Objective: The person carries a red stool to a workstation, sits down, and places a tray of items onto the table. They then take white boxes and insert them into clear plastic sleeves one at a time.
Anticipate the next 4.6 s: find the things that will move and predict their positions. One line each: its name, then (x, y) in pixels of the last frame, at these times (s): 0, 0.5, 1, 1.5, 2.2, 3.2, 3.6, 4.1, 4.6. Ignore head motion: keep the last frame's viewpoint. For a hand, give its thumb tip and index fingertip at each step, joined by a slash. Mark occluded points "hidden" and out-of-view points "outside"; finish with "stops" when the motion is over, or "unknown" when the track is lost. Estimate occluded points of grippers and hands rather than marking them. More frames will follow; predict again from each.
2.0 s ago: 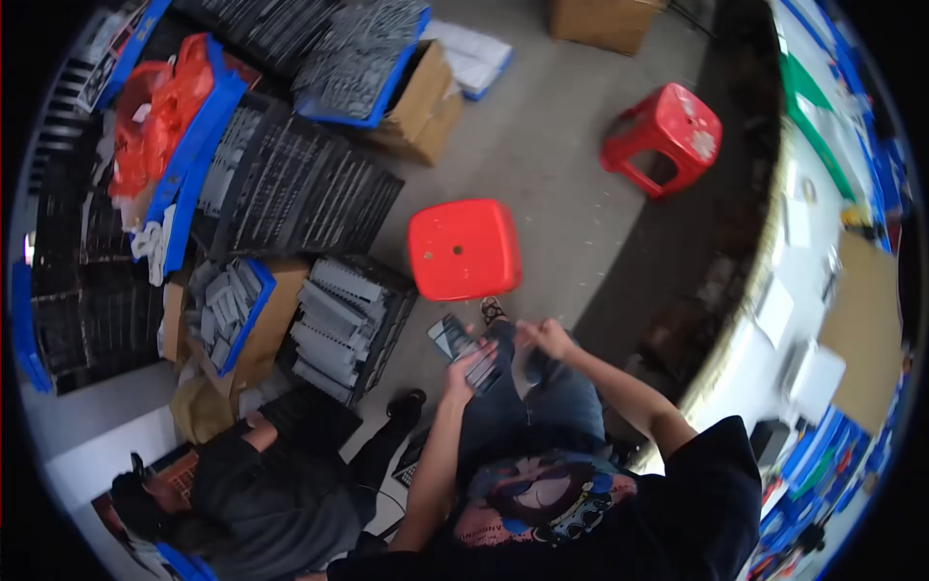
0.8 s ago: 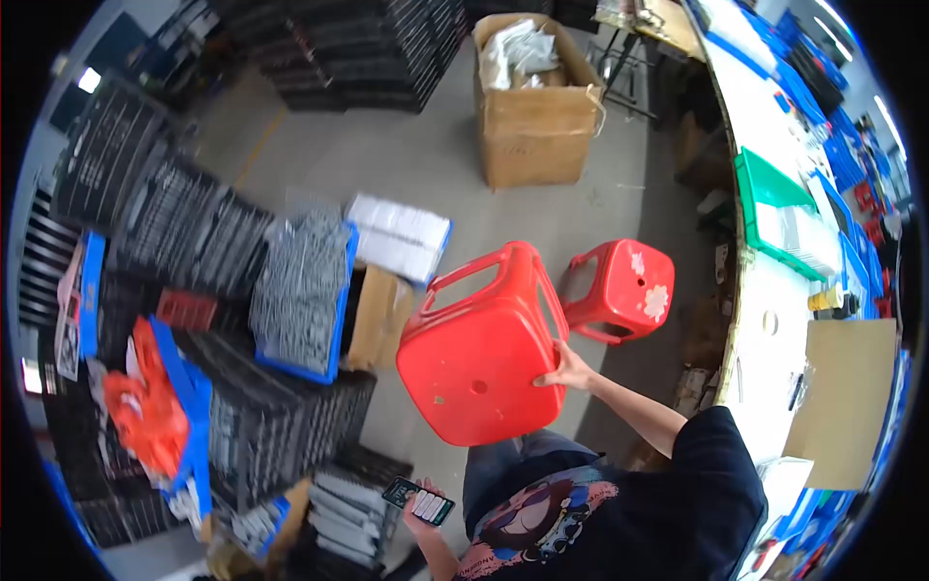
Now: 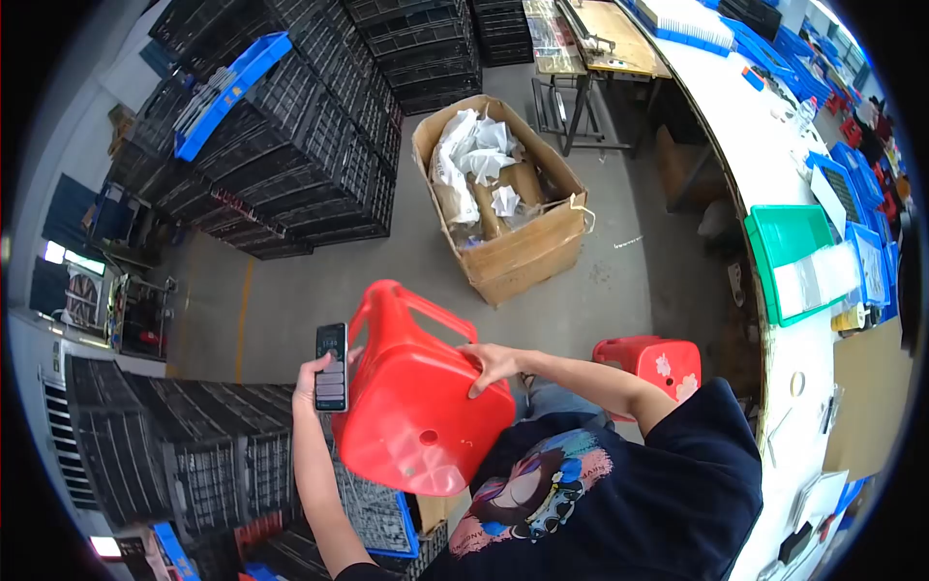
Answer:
red plastic stool: (421, 399) (369, 293) (348, 238) (358, 214) (403, 150) (424, 89) (448, 88) (483, 96) (485, 87)
smartphone: (331, 367) (313, 251) (313, 198) (329, 177) (385, 109) (417, 51) (440, 66) (476, 70) (486, 52)
large cardboard box of bags: (501, 199) (484, 167) (489, 166) (534, 149) (569, 140) (621, 182) (633, 197) stops
left hand: (327, 358)/(349, 361) (314, 242)/(319, 253) (315, 192)/(318, 198) (332, 173)/(333, 176) (388, 106)/(388, 110) (421, 49)/(420, 52) (444, 63)/(444, 67) (480, 66)/(483, 72) (487, 49)/(492, 54)
right hand: (474, 395)/(454, 354) (432, 230)/(449, 218) (474, 234)/(478, 238) (552, 241)/(559, 243) (495, 167)/(507, 168) (548, 171)/(551, 179) (469, 80)/(478, 95) (486, 102)/(499, 110) (548, 87)/(550, 87)

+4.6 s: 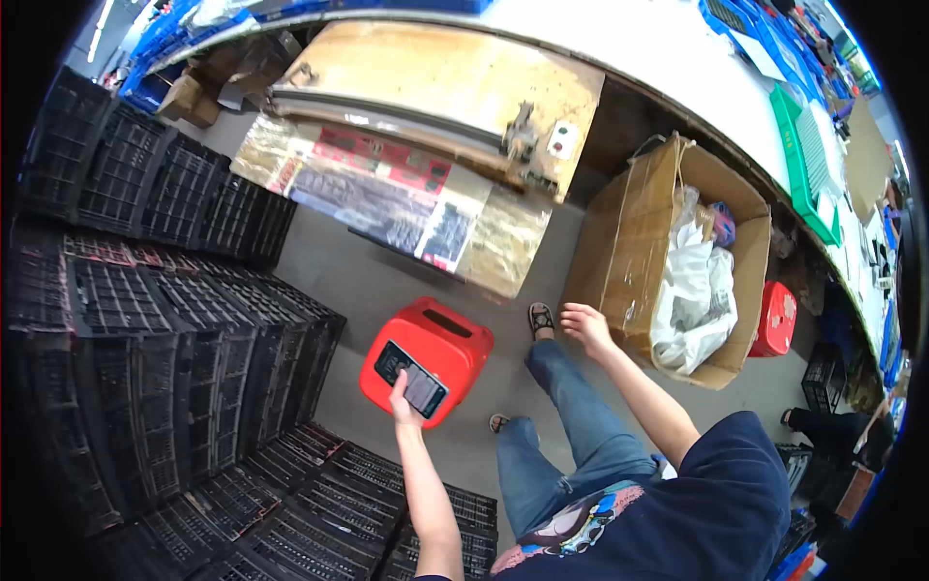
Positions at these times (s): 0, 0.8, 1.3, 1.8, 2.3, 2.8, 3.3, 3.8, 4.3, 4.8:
smartphone: (411, 381) (487, 265) (492, 267) (527, 283) (484, 284) (459, 241) (428, 255) (236, 189) (281, 80) (294, 79)
left hand: (400, 373)/(420, 369) (474, 255)/(484, 250) (479, 254)/(485, 252) (513, 275)/(521, 272) (469, 275)/(487, 275) (446, 236)/(463, 229) (414, 243)/(430, 240) (225, 179)/(244, 172) (279, 70)/(289, 75) (295, 68)/(305, 73)
right hand: (573, 314)/(567, 305) (563, 154)/(558, 152) (560, 153)/(557, 152) (601, 168)/(594, 165) (607, 170)/(604, 168) (609, 165)/(606, 162) (608, 163)/(607, 160) (615, 167)/(613, 168) (624, 190)/(632, 194) (612, 181)/(618, 182)

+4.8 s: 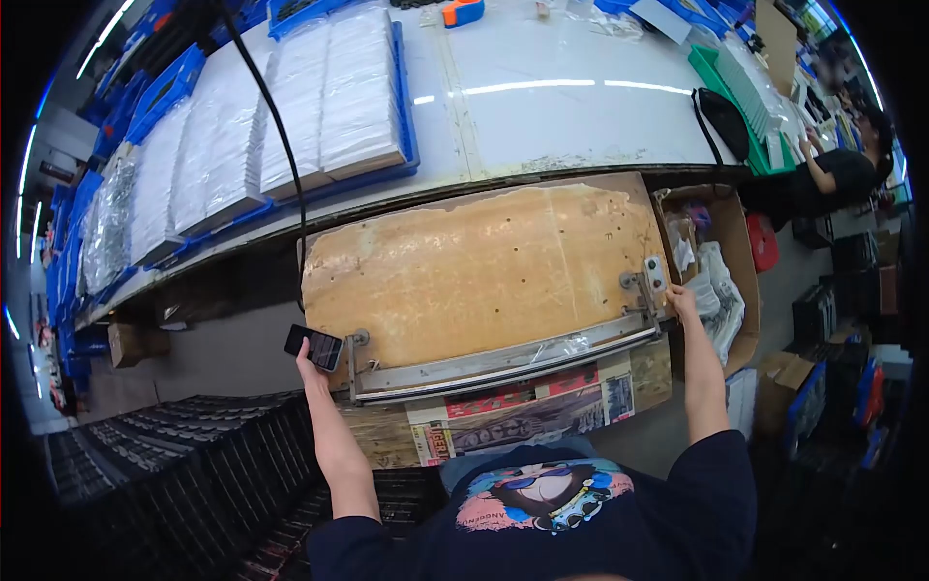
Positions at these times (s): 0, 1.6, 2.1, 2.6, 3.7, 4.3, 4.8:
smartphone: (314, 347) (279, 383) (304, 399) (310, 420) (569, 427) (571, 436) (566, 435)
left hand: (305, 336)/(316, 331) (261, 380)/(275, 361) (292, 402)/(309, 389) (297, 413)/(314, 401) (560, 415)/(571, 410) (565, 425)/(571, 423) (562, 425)/(566, 422)
right hand: (663, 292)/(663, 286) (834, 54)/(825, 39) unknown

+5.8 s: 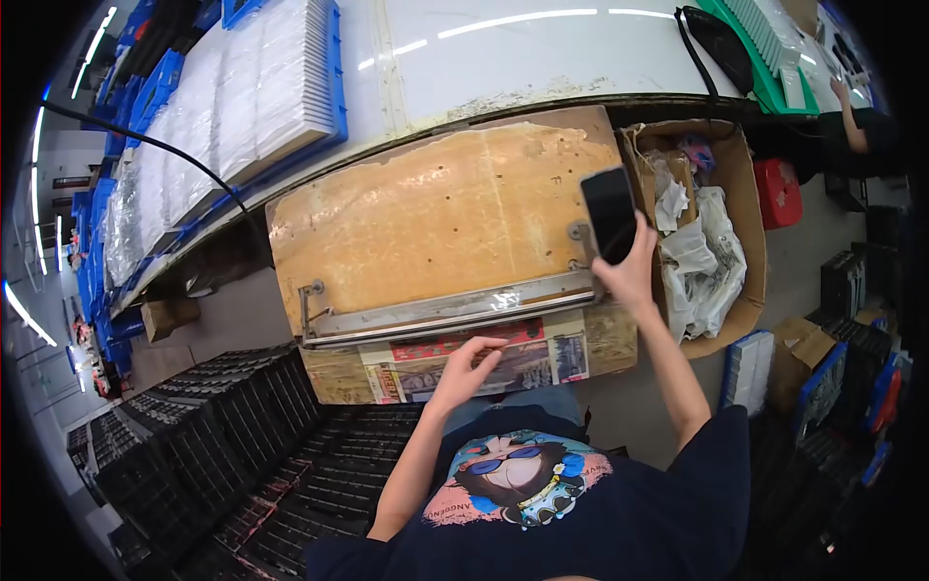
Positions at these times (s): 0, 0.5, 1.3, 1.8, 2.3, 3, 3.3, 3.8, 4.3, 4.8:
smartphone: (611, 215) (433, 124) (384, 36) (397, 7) (489, 49) (634, 174) (655, 202) (644, 194) (613, 343) (592, 343)
blue tray of sleeved white boxes: (276, 90) (271, 87) (289, 116) (304, 129) (336, 151) (398, 159) (407, 164) (416, 158) (415, 167) (385, 180)
left hand: (500, 354)/(505, 343) (331, 123)/(336, 134) (354, 199)/(355, 204) (356, 257)/(358, 260) (345, 286)/(344, 286) (257, 288)/(249, 267) (380, 202)/(364, 170) (410, 204)/(397, 174) (411, 205)/(397, 173) (322, 259)/(320, 229)
right hand: (603, 259)/(641, 213) (418, 146)/(423, 134) (379, 51)/(382, 44) (398, 16)/(393, 17) (495, 67)/(480, 64) (634, 208)/(622, 184) (639, 231)/(666, 228) (624, 220)/(657, 217) (593, 358)/(631, 354) (417, 268)/(406, 253)

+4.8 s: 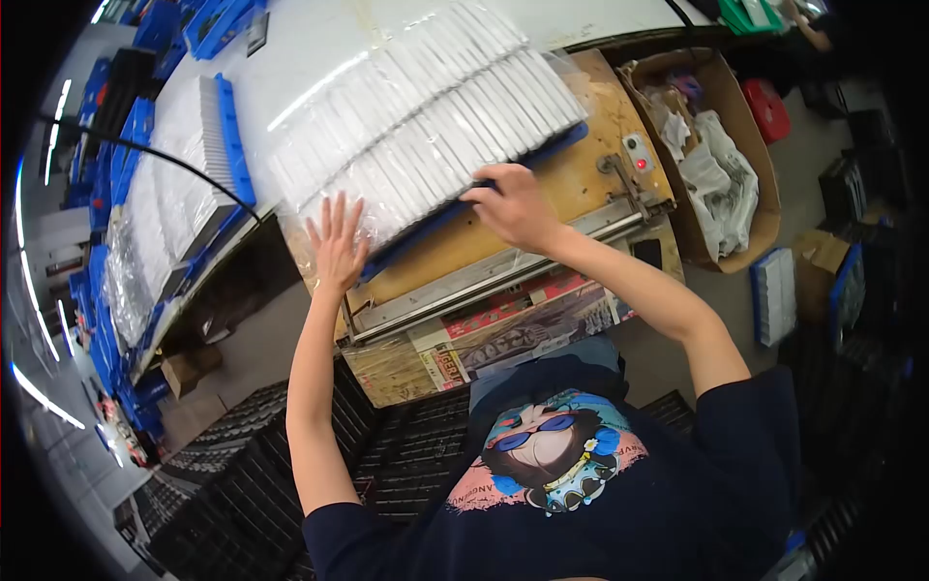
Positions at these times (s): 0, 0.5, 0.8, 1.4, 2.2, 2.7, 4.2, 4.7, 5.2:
blue tray of sleeved white boxes: (421, 138) (412, 140) (415, 142) (424, 135) (426, 130) (426, 119) (441, 148) (443, 172) (454, 176)
left hand: (365, 234)/(358, 202) (389, 224)/(380, 191) (389, 224)/(380, 189) (420, 176)/(419, 137) (527, 122)/(543, 91) (523, 119)/(535, 91) (409, 35)/(397, 11) (291, 185)/(305, 189) (396, 113)/(379, 81)
right hand: (484, 207)/(472, 191) (363, 231)/(334, 214) (362, 231)/(335, 214) (426, 174)/(414, 149) outside (513, 61)/(513, 22) (520, 39)/(522, 49) (564, 115)/(562, 111) (397, 88)/(398, 71)

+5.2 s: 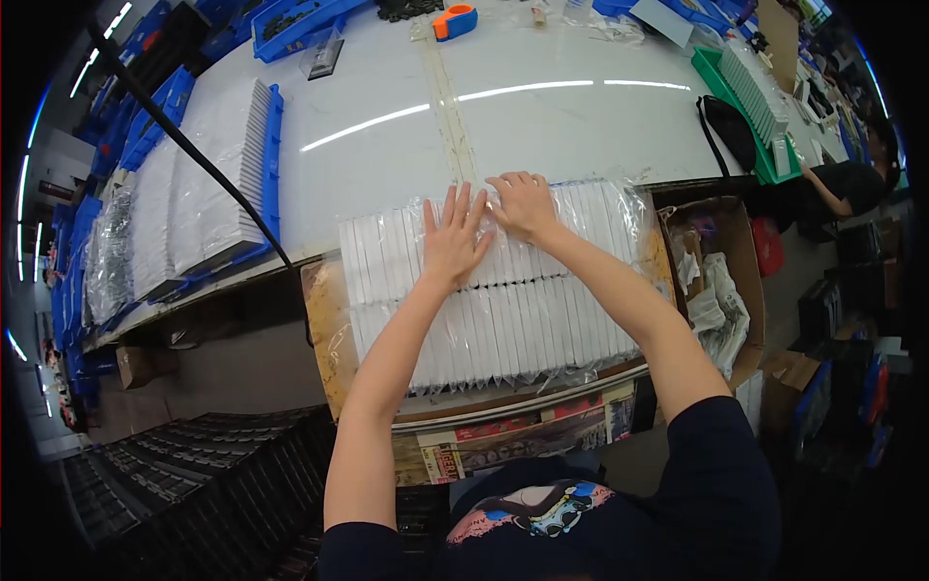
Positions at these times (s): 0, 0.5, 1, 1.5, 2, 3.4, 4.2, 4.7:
red plastic stool: hidden hidden hidden hidden hidden (531, 460) (574, 511) hidden
blue tray of sleeved white boxes: (493, 288) (498, 297) (497, 296) (501, 278) (510, 286) (507, 283) (477, 247) (470, 219)
left hand: (488, 232)/(481, 193) (493, 237)/(479, 194) (489, 231)/(459, 189) (455, 238)/(438, 203) (384, 230)/(343, 214) (491, 480)/(469, 475) (541, 481)/(549, 476) (464, 393)/(458, 387)
right hand: (491, 203)/(494, 183) (494, 204)/(496, 191) (468, 177)/(476, 155) (434, 200)/(435, 173) (393, 231)/(395, 195) (543, 464)/(532, 442) (651, 342)/(657, 326) (633, 358)/(639, 334)

